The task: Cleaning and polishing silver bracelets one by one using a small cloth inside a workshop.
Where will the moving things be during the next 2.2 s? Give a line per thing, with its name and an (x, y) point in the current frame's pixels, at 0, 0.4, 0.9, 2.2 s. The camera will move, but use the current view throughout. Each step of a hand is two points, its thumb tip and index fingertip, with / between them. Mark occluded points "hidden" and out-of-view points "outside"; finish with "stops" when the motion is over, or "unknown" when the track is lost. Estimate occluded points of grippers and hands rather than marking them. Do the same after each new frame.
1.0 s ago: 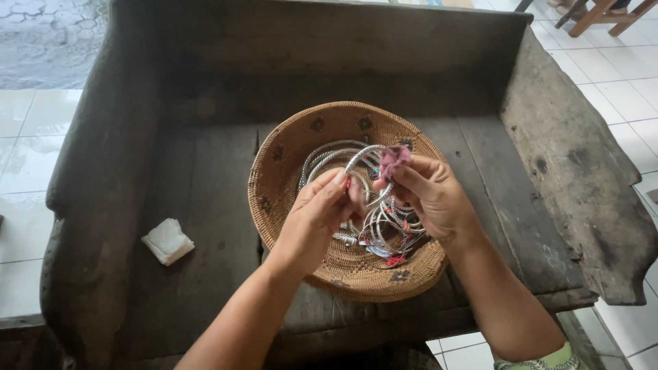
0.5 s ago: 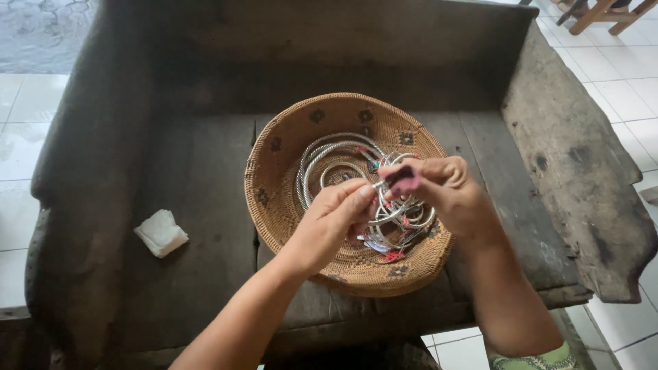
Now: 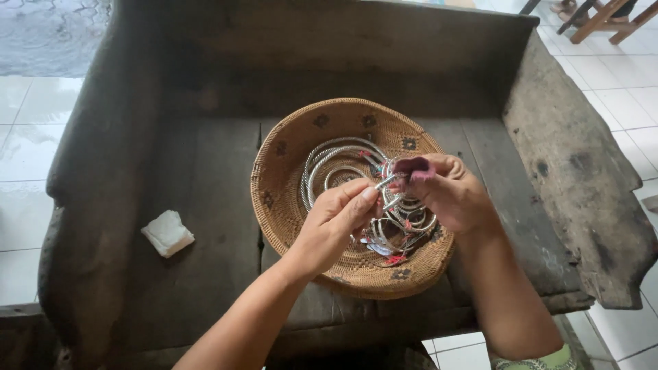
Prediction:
silver bangle bracelet: (389, 191) (386, 172) (373, 172) (369, 178)
small pink polishing cloth: (413, 171) (417, 149) (383, 162) (377, 196)
left hand: (373, 189)/(380, 216) (373, 187)/(387, 199) (371, 190)/(383, 201) (376, 201)/(377, 210)
right hand: (420, 178)/(404, 168) (417, 157)/(404, 151) (405, 182)/(382, 154) (393, 192)/(363, 176)

